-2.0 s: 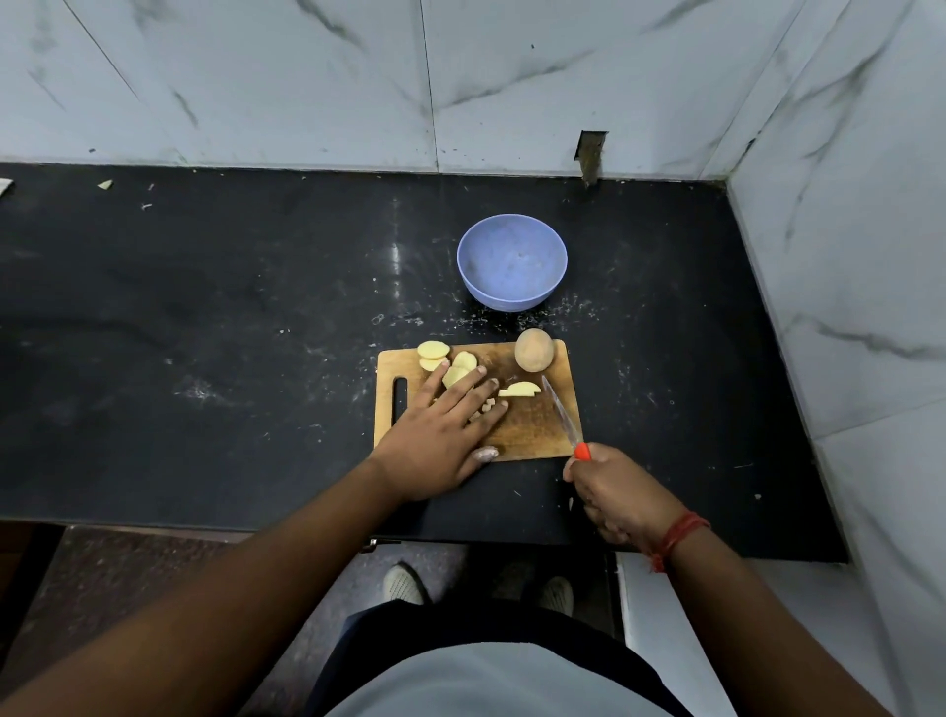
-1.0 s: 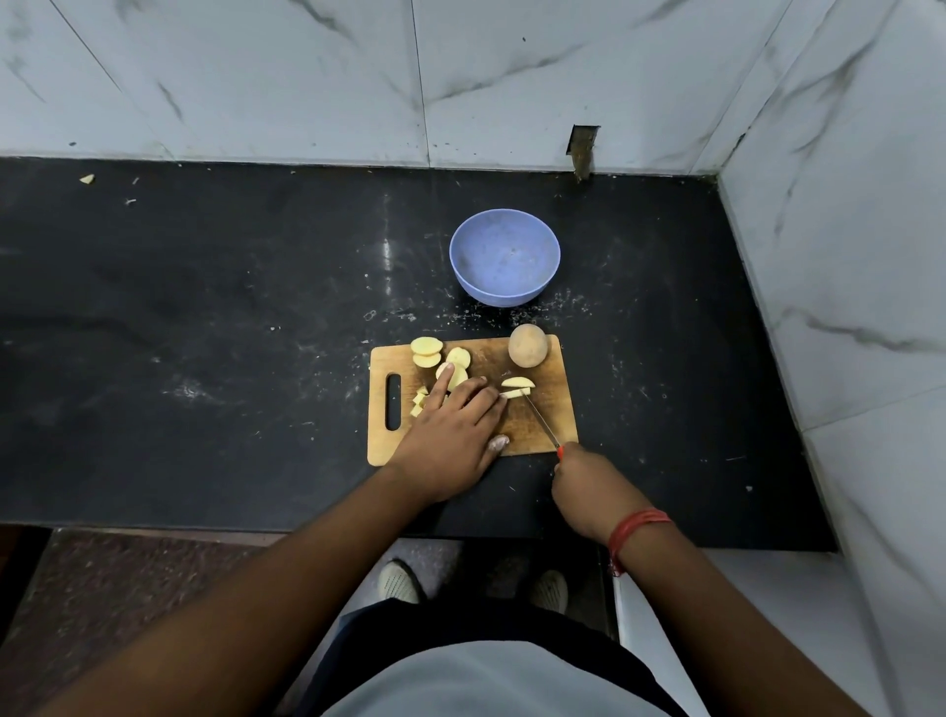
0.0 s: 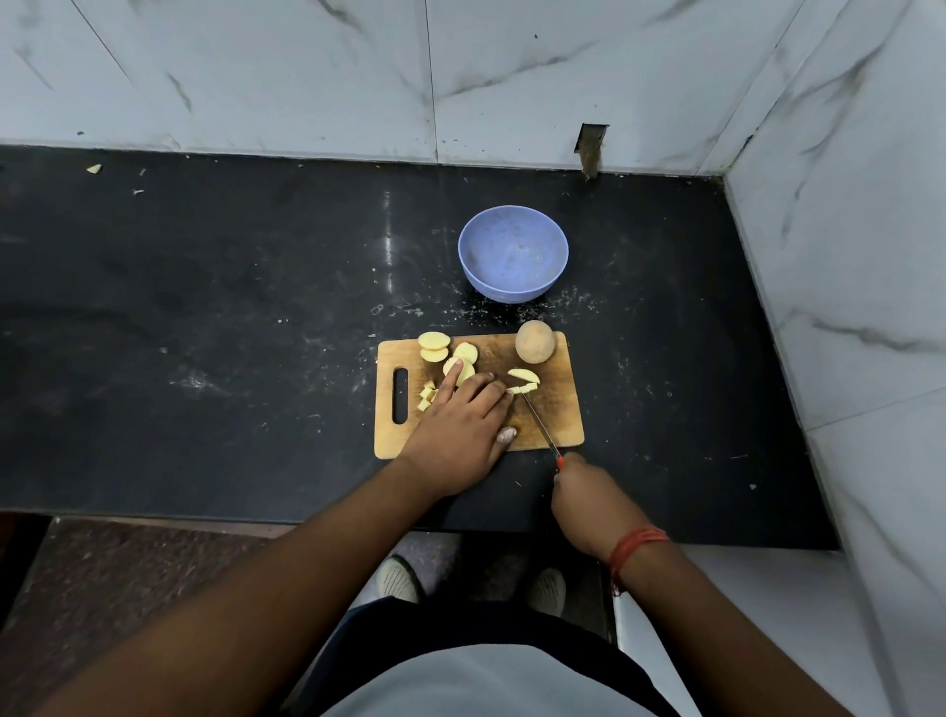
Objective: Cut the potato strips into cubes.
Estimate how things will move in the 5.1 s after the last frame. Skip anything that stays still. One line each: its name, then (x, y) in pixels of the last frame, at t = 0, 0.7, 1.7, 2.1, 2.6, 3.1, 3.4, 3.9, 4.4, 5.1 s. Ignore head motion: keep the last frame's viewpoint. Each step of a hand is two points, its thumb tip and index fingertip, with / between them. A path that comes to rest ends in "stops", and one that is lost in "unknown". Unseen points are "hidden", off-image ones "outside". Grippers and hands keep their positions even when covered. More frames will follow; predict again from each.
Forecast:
knife with orange handle: (547, 438) (544, 442) (591, 427) (573, 423) (565, 423) (557, 419) (551, 419) (545, 420) (553, 441) (593, 417)
left hand: (512, 426)/(505, 392) (513, 423)/(505, 391) (526, 420)/(509, 401) (530, 411)/(512, 371) (526, 415)/(515, 375) (519, 419)/(512, 381) (517, 418)/(511, 382) (514, 420)/(507, 384) (516, 419)/(508, 384) (519, 416)/(518, 375)
right hand: (566, 480)/(562, 478) (564, 487)/(559, 487) (590, 464)/(581, 477) (571, 447)/(570, 460) (567, 448)/(567, 457) (569, 454)/(568, 447) (567, 465)/(565, 437) (561, 459)/(558, 442) (564, 479)/(556, 485) (588, 451)/(584, 467)

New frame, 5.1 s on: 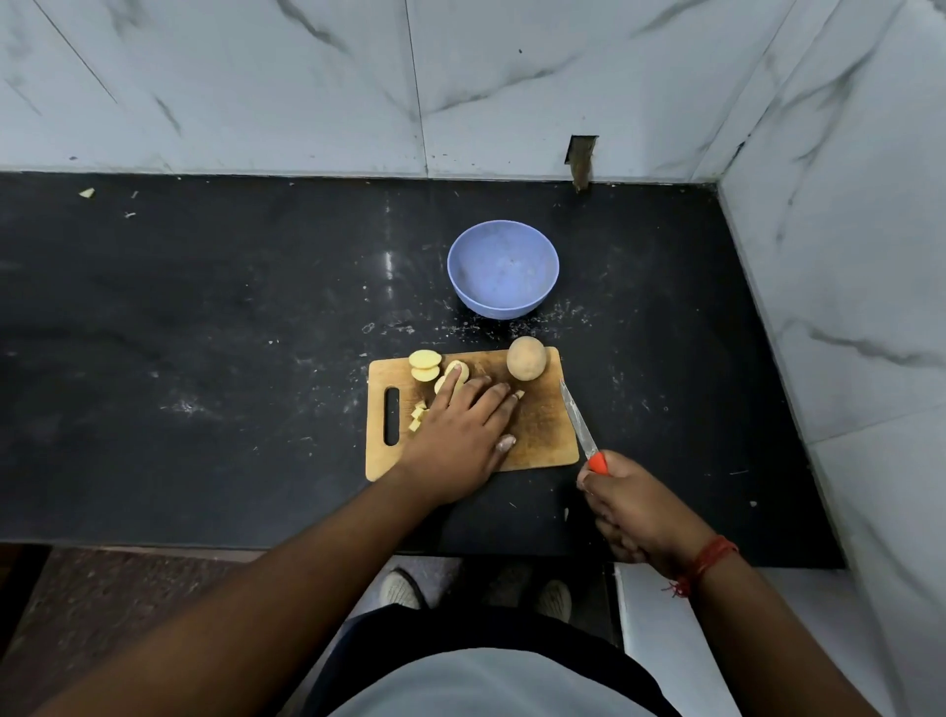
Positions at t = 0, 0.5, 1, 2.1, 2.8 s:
knife with orange handle: (585, 438) (574, 422) (567, 410) (552, 403) (530, 425)
potato end piece with brown skin: hidden hidden (466, 365) (499, 398) (499, 398)
left hand: (511, 436)/(510, 393) (494, 434)/(491, 406) (490, 388)/(476, 375) (481, 450)/(482, 421) (500, 450)/(489, 408)
right hand: (581, 473)/(578, 489) (569, 460)/(566, 471) (558, 445)/(559, 458) (544, 434)/(545, 449) (534, 449)/(533, 457)

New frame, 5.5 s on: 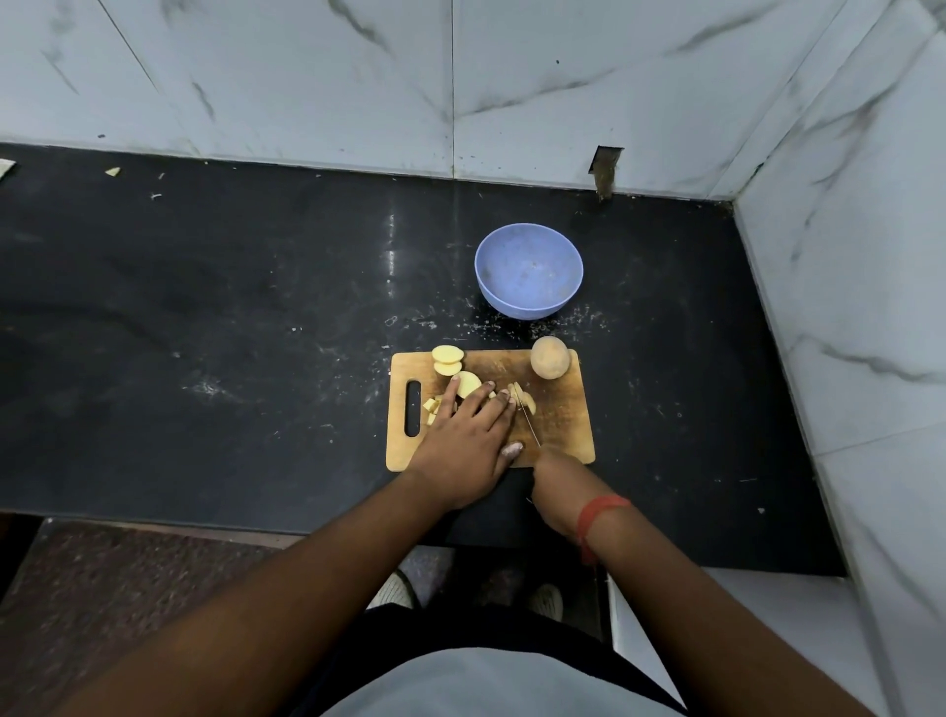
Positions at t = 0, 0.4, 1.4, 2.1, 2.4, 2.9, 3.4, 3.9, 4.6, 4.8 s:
knife with orange handle: (535, 436) (555, 454) (554, 433) (550, 429) (544, 431) (543, 437) (542, 442) (531, 434) (557, 460) (563, 473)
right hand: (537, 477)/(532, 465) (567, 488)/(569, 492) (568, 468)/(565, 454) (571, 472)/(563, 445) (556, 468)/(552, 455) unknown

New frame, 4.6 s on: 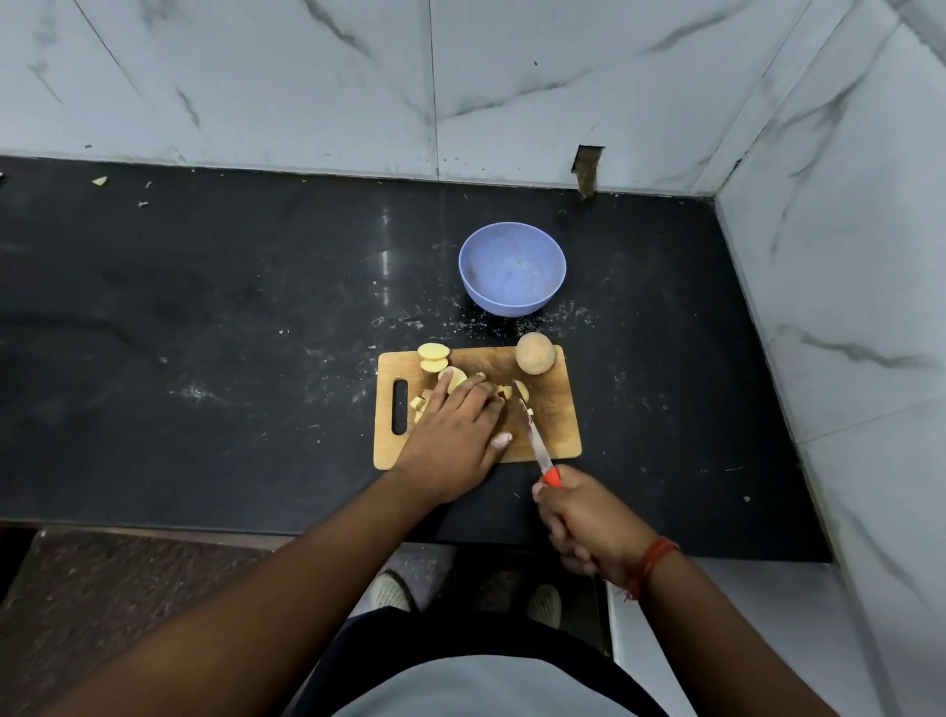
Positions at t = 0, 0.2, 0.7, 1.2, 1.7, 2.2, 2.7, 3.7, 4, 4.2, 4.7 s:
knife with orange handle: (541, 452) (547, 465) (589, 423) (592, 402) (580, 405) (573, 420) (542, 430) (546, 441) (538, 433) (535, 430) (539, 444)
left hand: (506, 433)/(497, 399) (516, 426)/(512, 397) (518, 424)/(528, 398) (517, 445)/(516, 400) (517, 439)/(515, 395) (525, 433)/(515, 390) (520, 431)/(509, 395) stops
right hand: (537, 485)/(539, 500) (546, 492)/(551, 503) (584, 452)/(588, 462) (580, 426)/(582, 435) (568, 433)/(570, 442) (565, 446)/(568, 462) (555, 466)/(553, 462) (562, 488)/(557, 472) (554, 474)/(549, 457) (551, 478)/(549, 458) (550, 490)/(548, 479)

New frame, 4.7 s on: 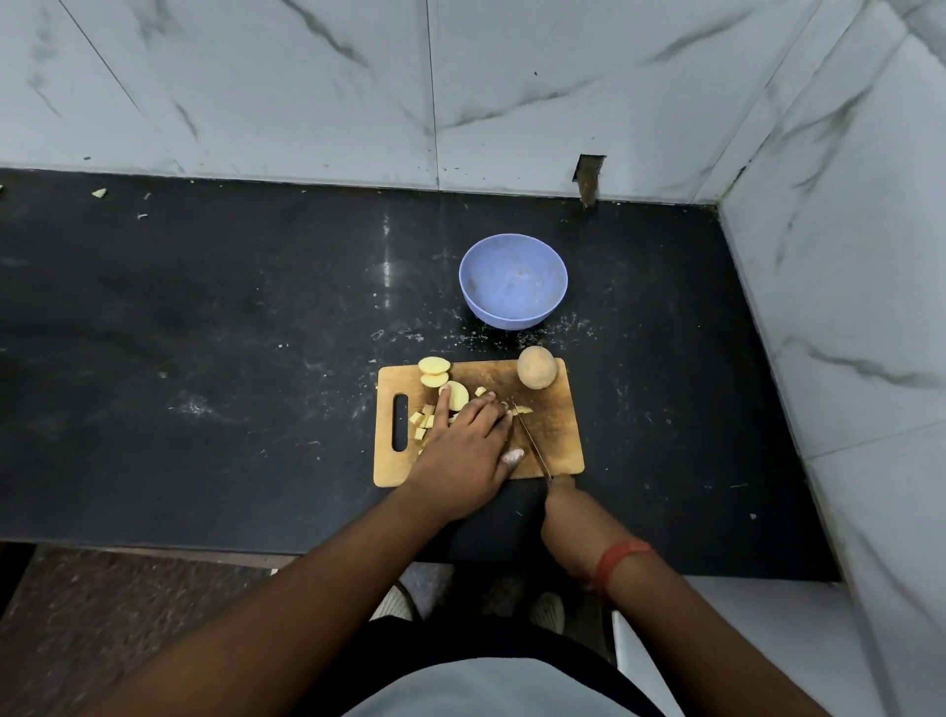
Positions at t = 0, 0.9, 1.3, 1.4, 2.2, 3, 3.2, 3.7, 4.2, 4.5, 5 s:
knife with orange handle: (541, 460) (554, 412) (466, 384) (478, 375) (539, 371) (552, 379) (555, 381) (539, 391) (529, 394) stops
round potato slice: (433, 365) (433, 365) (433, 365) (433, 365) (477, 377) (526, 407) (527, 406) (527, 405) (520, 412) stops
pile of potato cubes: (421, 423) (483, 427) (461, 427) (463, 428) (449, 429) stops
left hand: (518, 447)/(505, 410) (483, 449)/(464, 403) (466, 448)/(449, 401) (452, 428)/(439, 390) (486, 377)/(486, 358) (522, 442)/(520, 398) (516, 475)/(524, 436) (502, 464)/(508, 421) (491, 459)/(495, 414) (497, 465)/(504, 414) (499, 445)/(494, 391)
right hand: (553, 508)/(551, 496) (555, 446)/(546, 450) (479, 409)/(464, 387) (484, 401)/(473, 385) (528, 397)/(514, 388) (550, 409)/(535, 396) (552, 411)/(538, 399) (546, 416)/(531, 404) (535, 419)/(518, 401) stops

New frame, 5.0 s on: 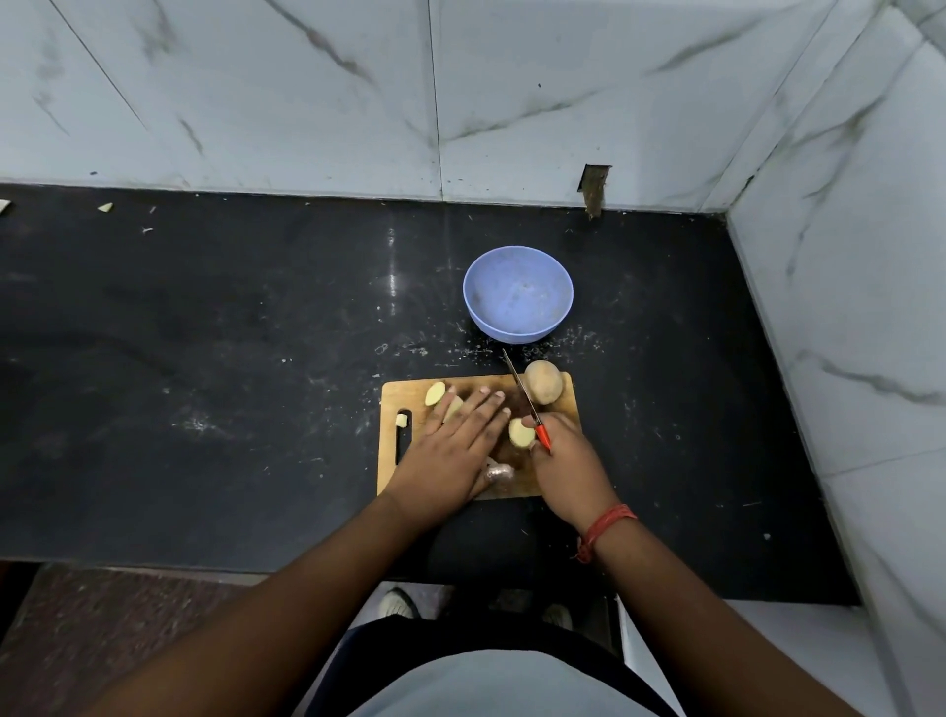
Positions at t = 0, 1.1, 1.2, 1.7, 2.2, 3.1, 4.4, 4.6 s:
knife with orange handle: (535, 415) (535, 412) (534, 411) (535, 411) (535, 410) (539, 442) (535, 456) (535, 457)
left hand: (504, 463)/(499, 408) (410, 449)/(405, 422) (411, 449)/(407, 424) (411, 450)/(409, 436) (436, 448)/(434, 428) (508, 488)/(508, 440) (505, 476)/(502, 433) (505, 474)/(502, 433)
right hand: (538, 439)/(520, 422) (536, 438)/(518, 422) (536, 438)/(518, 422) (535, 437)/(518, 422) (534, 437)/(517, 422) (540, 459)/(546, 466) (545, 502)/(547, 477) (549, 504)/(549, 482)

